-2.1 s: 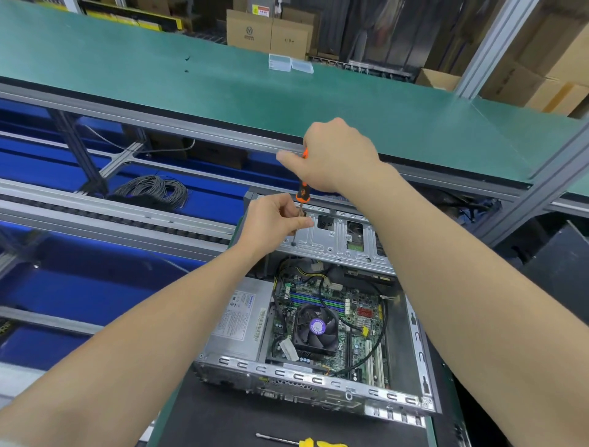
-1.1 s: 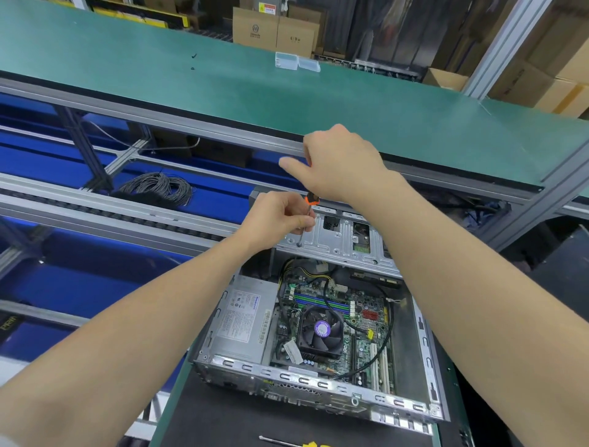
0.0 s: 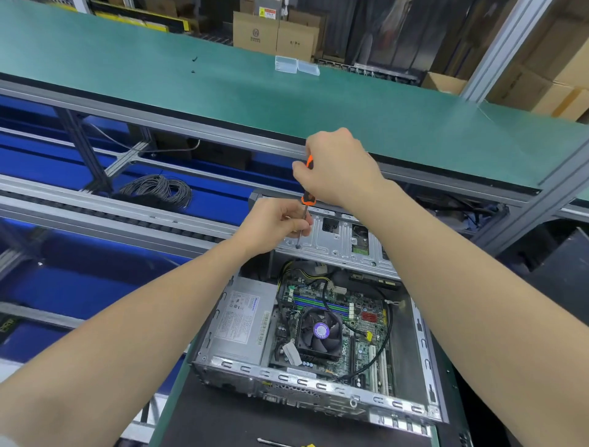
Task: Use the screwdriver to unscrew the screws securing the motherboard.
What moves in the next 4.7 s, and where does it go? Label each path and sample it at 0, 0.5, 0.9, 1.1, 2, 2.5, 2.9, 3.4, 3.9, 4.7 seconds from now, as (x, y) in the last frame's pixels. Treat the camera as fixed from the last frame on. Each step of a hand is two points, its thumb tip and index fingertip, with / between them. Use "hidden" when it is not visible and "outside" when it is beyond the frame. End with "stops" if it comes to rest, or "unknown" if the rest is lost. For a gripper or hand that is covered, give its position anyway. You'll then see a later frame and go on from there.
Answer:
orange and black screwdriver: (308, 196) (309, 198) (304, 199) (307, 199) (335, 158) (342, 156) (364, 144) (390, 179) (346, 215) (330, 218)
left hand: (303, 223)/(308, 225) (308, 231)/(308, 226) (281, 252)/(285, 262) (274, 266)/(282, 276) (293, 274)/(286, 280) (283, 279)/(284, 289) (306, 263)/(292, 289) (295, 272)/(306, 266) (319, 270)/(323, 268) (309, 265)/(305, 270)
right hand: (300, 161)/(319, 167) (306, 182)/(307, 170) (295, 180)/(306, 171) (299, 177)/(311, 173) (339, 137)/(344, 144) (344, 135)/(349, 139) (367, 107)/(392, 107) (396, 129)/(425, 128) (332, 208)/(358, 206) (318, 214)/(336, 208)

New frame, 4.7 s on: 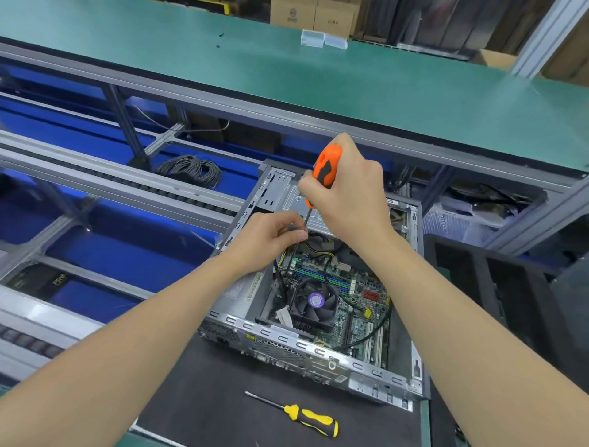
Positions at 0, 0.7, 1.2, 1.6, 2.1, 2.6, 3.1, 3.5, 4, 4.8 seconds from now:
orange and black screwdriver: (320, 179) (317, 178) (316, 177) (303, 171) (305, 180) (305, 194) (303, 192) (306, 190) (304, 194) (296, 167)
left hand: (305, 231)/(301, 236) (302, 229)/(301, 234) (302, 229)/(302, 234) (302, 226)/(299, 230) (309, 226)/(298, 223) (310, 210)/(310, 214) (321, 220)/(287, 215) (303, 208)/(314, 206) (303, 210)/(305, 216) (308, 215)/(279, 219)
right hand: (308, 174)/(326, 168) (304, 171)/(323, 165) (302, 173)/(321, 165) (296, 183)/(303, 164) (289, 149)/(307, 153) (296, 175)/(285, 170) (277, 156)/(313, 160) (316, 179)/(296, 182) (287, 155)/(306, 153) (280, 176)/(285, 164)

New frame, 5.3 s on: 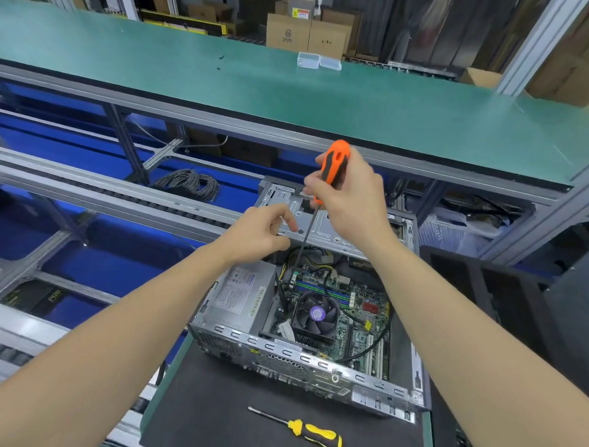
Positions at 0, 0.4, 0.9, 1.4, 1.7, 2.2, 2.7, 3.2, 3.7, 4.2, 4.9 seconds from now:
orange and black screwdriver: (325, 179) (338, 169) (315, 187) (313, 192) (312, 193) (305, 190) (302, 189) (302, 187) (336, 163) (379, 141) (349, 176)
left hand: (285, 242)/(293, 231) (298, 252)/(305, 243) (300, 246)/(300, 247) (299, 249)/(298, 249) (299, 248)/(296, 250) (298, 250)/(293, 252) (299, 248)/(299, 249) (304, 254)/(288, 251) (291, 265)/(298, 254) (308, 275)/(301, 269) (277, 241)/(281, 235)
right hand: (312, 180)/(320, 167) (322, 168)/(336, 158) (297, 183)/(313, 171) (295, 187)/(313, 178) (294, 186)/(312, 177) (302, 197)/(306, 172) (303, 198)/(294, 174) (292, 195)/(298, 178) (326, 169)/(333, 153) (371, 148)/(381, 131) (336, 181)/(349, 170)

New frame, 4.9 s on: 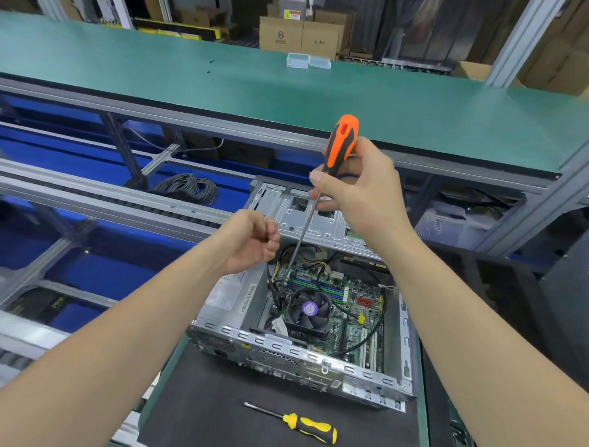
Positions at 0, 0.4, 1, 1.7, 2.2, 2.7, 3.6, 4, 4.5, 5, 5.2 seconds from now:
orange and black screwdriver: (329, 170) (294, 198) (290, 205) (288, 213) (288, 214) (286, 215) (270, 239) (267, 253) (273, 249) (269, 247) (269, 247)
left hand: (265, 237)/(268, 232) (294, 247)/(292, 257) (288, 245)/(279, 263) (290, 251)/(276, 269) (288, 251)/(277, 270) (286, 252)/(266, 271) (276, 283)/(260, 285) (276, 290)/(252, 285) (271, 252)/(257, 257) (286, 259)/(258, 257) (271, 256)/(281, 235)
right hand: (316, 176)/(329, 164) (281, 202)/(296, 192) (280, 209)/(292, 200) (279, 218)/(287, 205) (277, 218)/(286, 206) (276, 219)/(284, 204) (245, 200)/(263, 203) (243, 231)/(257, 223) (284, 242)/(263, 247) (240, 198)/(277, 205) (247, 218)/(261, 217)

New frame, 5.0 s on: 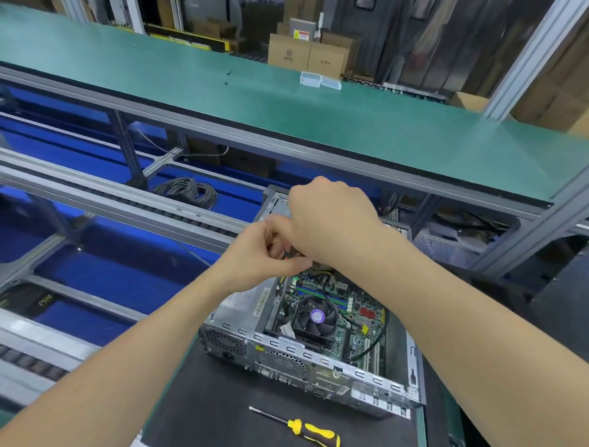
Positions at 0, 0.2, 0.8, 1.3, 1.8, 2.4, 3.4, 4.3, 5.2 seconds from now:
orange and black screwdriver: (294, 253) (294, 252) (293, 234) (285, 256) (291, 251) (284, 234) (359, 174) (411, 173) (420, 237)
left hand: (307, 265)/(283, 261) (294, 261)/(303, 242) (291, 270)/(272, 268) (295, 285)/(296, 281) (293, 287)/(273, 283) (291, 293)/(292, 268) (298, 309)/(302, 287) (300, 257)/(294, 262) (382, 280)/(384, 285)
right hand: (272, 205)/(307, 214) (278, 224)/(291, 224) (270, 249)/(272, 237) (270, 232)/(275, 224) (283, 236)/(286, 223) (283, 239)/(277, 219) (360, 167)/(359, 146) (410, 171)/(414, 149) (409, 235)/(428, 229)

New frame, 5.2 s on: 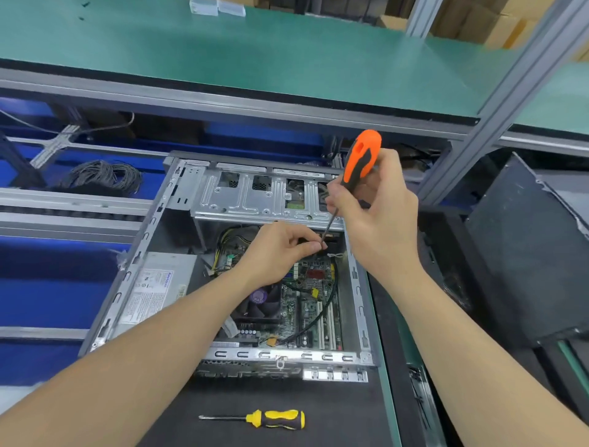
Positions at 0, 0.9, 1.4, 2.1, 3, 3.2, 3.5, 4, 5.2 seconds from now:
orange and black screwdriver: (348, 184) (344, 187) (344, 186) (334, 196) (331, 206) (338, 203) (336, 201) (335, 201) (331, 209)
left hand: (319, 240)/(322, 245) (316, 241)/(320, 246) (316, 242)/(320, 245) (321, 245)/(322, 249) (336, 218)/(340, 223) (350, 221)/(337, 223) (355, 224)/(314, 223) (334, 225)/(340, 229) (337, 234)/(319, 231)
right hand: (336, 184)/(355, 172) (332, 185)/(349, 173) (332, 183)/(350, 172) (320, 139)/(373, 166) (313, 157)/(316, 161) (316, 147)/(345, 158) (322, 165)/(351, 157) (345, 193)/(322, 199) (306, 159)/(339, 150)

